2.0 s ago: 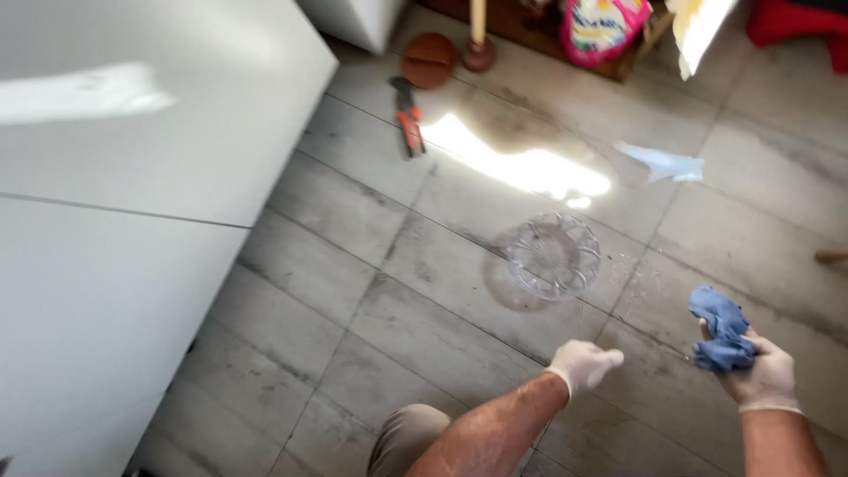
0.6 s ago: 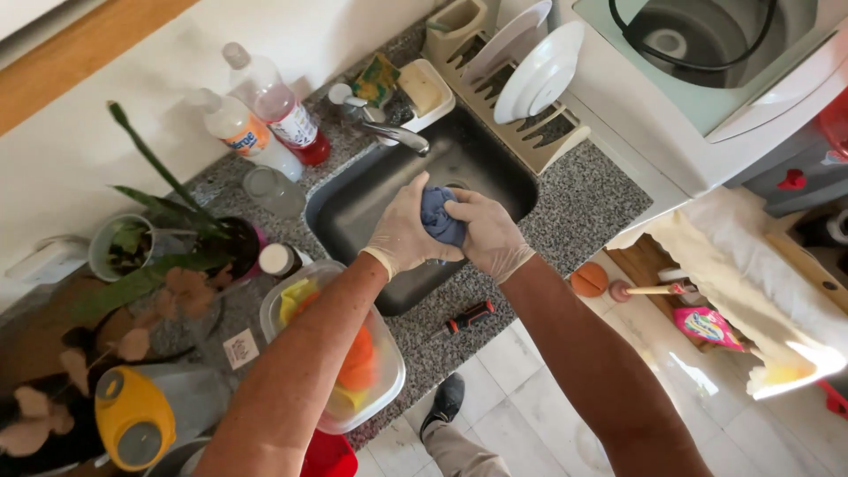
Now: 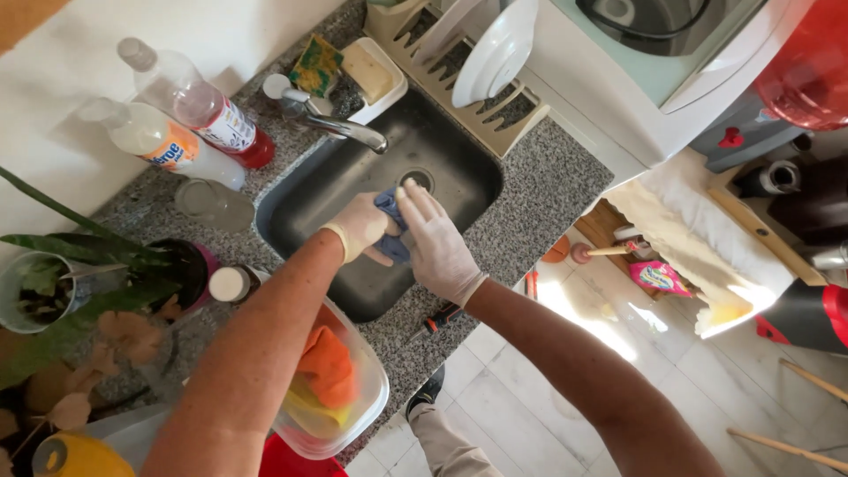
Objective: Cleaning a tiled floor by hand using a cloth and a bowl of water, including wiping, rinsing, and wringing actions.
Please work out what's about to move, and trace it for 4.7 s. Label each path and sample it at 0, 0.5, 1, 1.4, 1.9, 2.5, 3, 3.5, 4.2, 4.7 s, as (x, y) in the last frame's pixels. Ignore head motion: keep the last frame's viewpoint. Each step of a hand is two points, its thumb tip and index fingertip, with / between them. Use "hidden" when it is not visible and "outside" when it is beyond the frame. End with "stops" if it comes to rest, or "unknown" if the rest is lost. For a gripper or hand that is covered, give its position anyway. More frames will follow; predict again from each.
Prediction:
blue cloth: (391, 223) (379, 228) (383, 236) (385, 231) (372, 217) (366, 235) (367, 235) stops
left hand: (406, 233)/(403, 202) (389, 259)/(386, 239) (368, 225)/(375, 222) (373, 228)/(375, 218) (367, 234)/(364, 213) (373, 251)/(363, 238) (361, 217)/(361, 218) (364, 219)/(366, 217) (367, 217)/(371, 216) (368, 218)/(374, 217)
right hand: (423, 237)/(398, 187) (400, 216)/(389, 201) (390, 239)/(398, 234) (376, 251)/(380, 255) (384, 236)/(387, 188) (373, 223)/(377, 215) (377, 241)/(384, 233) (359, 256)/(362, 257) (357, 252)/(354, 251) (357, 253)/(354, 250)

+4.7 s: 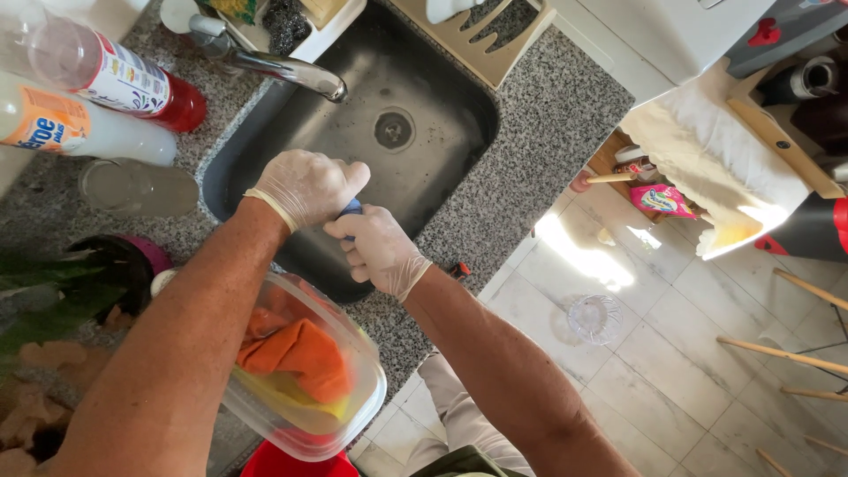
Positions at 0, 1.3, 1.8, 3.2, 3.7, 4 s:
blue cloth: (350, 208) (320, 171) (439, 222) outside outside outside
left hand: (341, 183)/(348, 181) (297, 187)/(278, 179) (431, 239)/(403, 240) outside outside outside
right hand: (333, 233)/(329, 226) (349, 250)/(370, 193) (457, 309)/(459, 249) outside outside outside

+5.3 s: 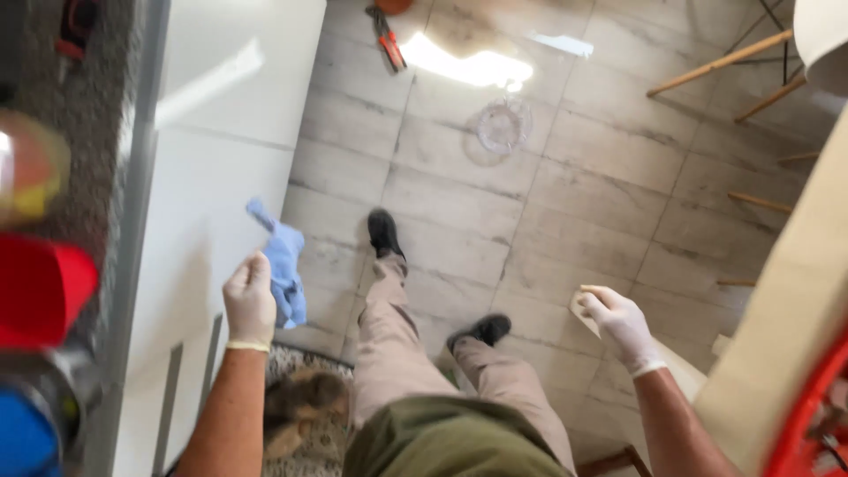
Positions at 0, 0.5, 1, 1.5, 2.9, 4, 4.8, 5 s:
blue cloth: (282, 268) (326, 144) (334, 118) (352, 125) (325, 183) hidden (106, 41) (145, 78)
pliers with orange and black handles: (387, 40) (387, 40) (387, 40) (381, 40) (315, 167) (191, 105) outside outside
round terracotta-colored lid: (394, 4) (394, 4) (394, 4) (394, 4) (404, 2) outside outside outside
left hand: (263, 261)/(264, 255) (293, 134)/(315, 141) (326, 139)/(339, 123) (359, 98)/(360, 108) (329, 195)/(319, 201) (246, 153)/(232, 165) outside (176, 43)/(184, 41)
right hand: (583, 297)/(580, 288) (434, 138)/(434, 140) (393, 76)/(411, 63) (381, 53)/(386, 64) (406, 11)/(410, 4) outside outside outside

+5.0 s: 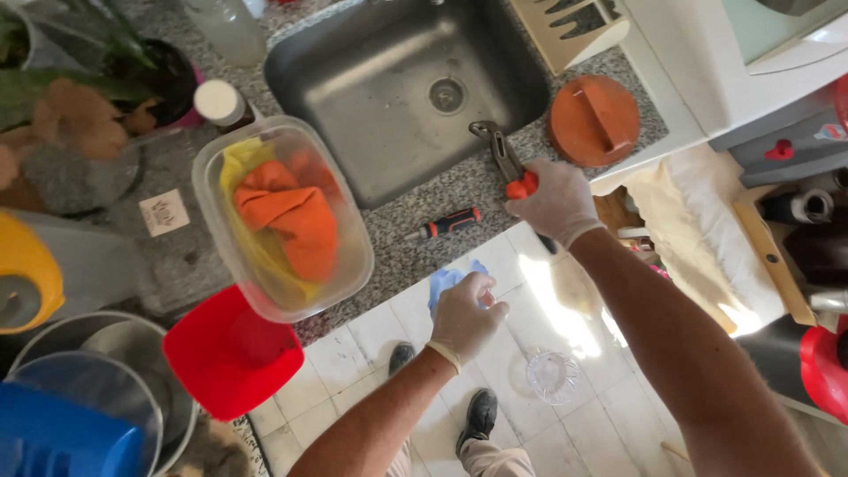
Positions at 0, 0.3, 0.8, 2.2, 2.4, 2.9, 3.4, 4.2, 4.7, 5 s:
blue cloth: (448, 284) (398, 352) (482, 339) outside outside outside outside outside outside outside
pliers with orange and black handles: (519, 183) (507, 172) (542, 194) hidden hidden hidden hidden hidden hidden hidden
left hand: (502, 305)/(494, 287) (453, 322)/(469, 301) (480, 369)/(508, 342) outside outside outside (561, 454)/(557, 442) (558, 468)/(553, 457) (556, 461)/(550, 450) (555, 462)/(549, 451)
right hand: (502, 208)/(520, 179) (500, 202)/(525, 166) (484, 366)/(485, 333) outside outside outside outside outside outside outside

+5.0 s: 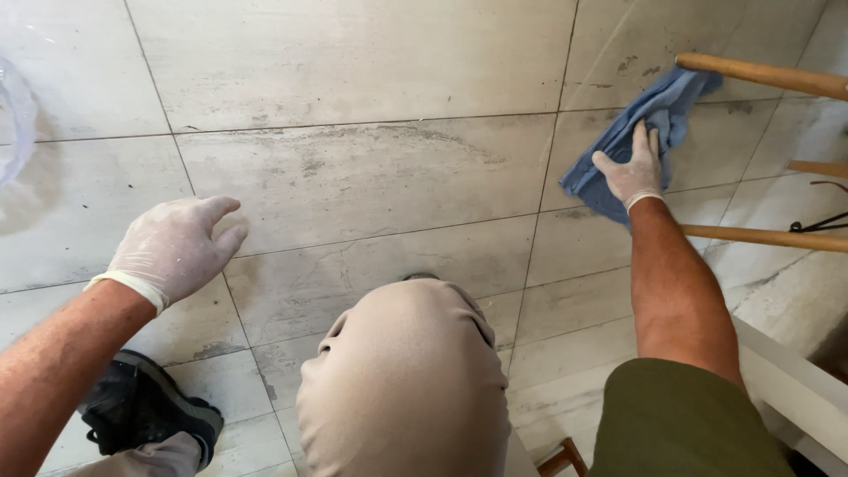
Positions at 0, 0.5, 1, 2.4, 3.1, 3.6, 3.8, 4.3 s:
blue cloth: (636, 139) (639, 150) (642, 175) (597, 234) (541, 206) (574, 180) (580, 165) (556, 120)
left hand: (240, 226)/(234, 207) (245, 230)/(240, 209) (244, 231)/(236, 211) (256, 232)/(252, 213) (249, 234)/(240, 234) (247, 242)/(235, 246) (255, 242)/(248, 222) (233, 241)/(225, 223)
right hand: (598, 154)/(642, 120) (623, 187)/(653, 170) (625, 227)/(647, 215) (567, 277)/(579, 273) (568, 219)/(569, 231) (593, 143)/(648, 131) (579, 126)/(641, 92) (531, 99)/(569, 26)

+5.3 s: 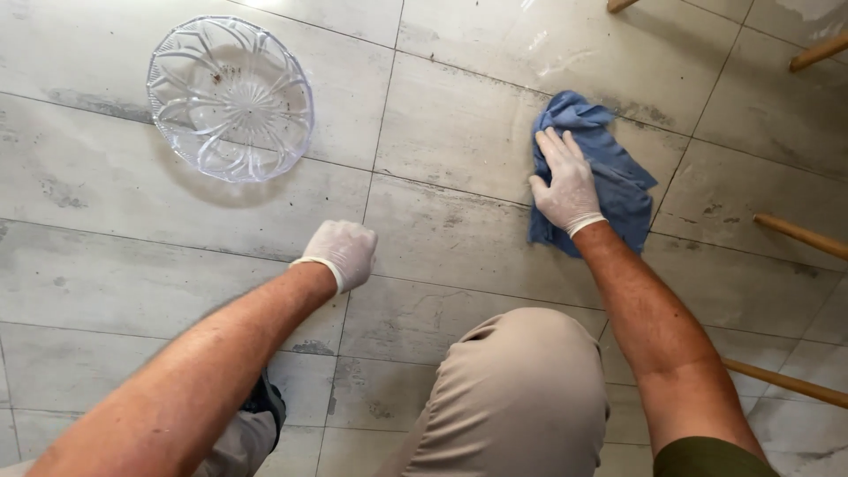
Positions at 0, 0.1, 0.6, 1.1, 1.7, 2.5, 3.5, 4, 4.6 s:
blue cloth: (596, 172) (590, 169) (537, 176) (441, 169) (244, 78) (149, 103) (229, 142) (174, 130) (213, 106)
left hand: (371, 254)/(361, 252) (369, 263)/(364, 262) (347, 208)/(338, 205) (274, 114)/(281, 119) (171, 20)/(280, 87) (158, 123)/(190, 97) (235, 123)/(224, 120) unknown
right hand: (532, 178)/(537, 134) (525, 178)/(543, 128) (491, 189)/(480, 159) (474, 166)/(452, 138) (288, 76)/(237, 36) (175, 102)/(117, 58) (218, 150)/(236, 159) (156, 173)/(187, 163) (219, 139)/(218, 78)

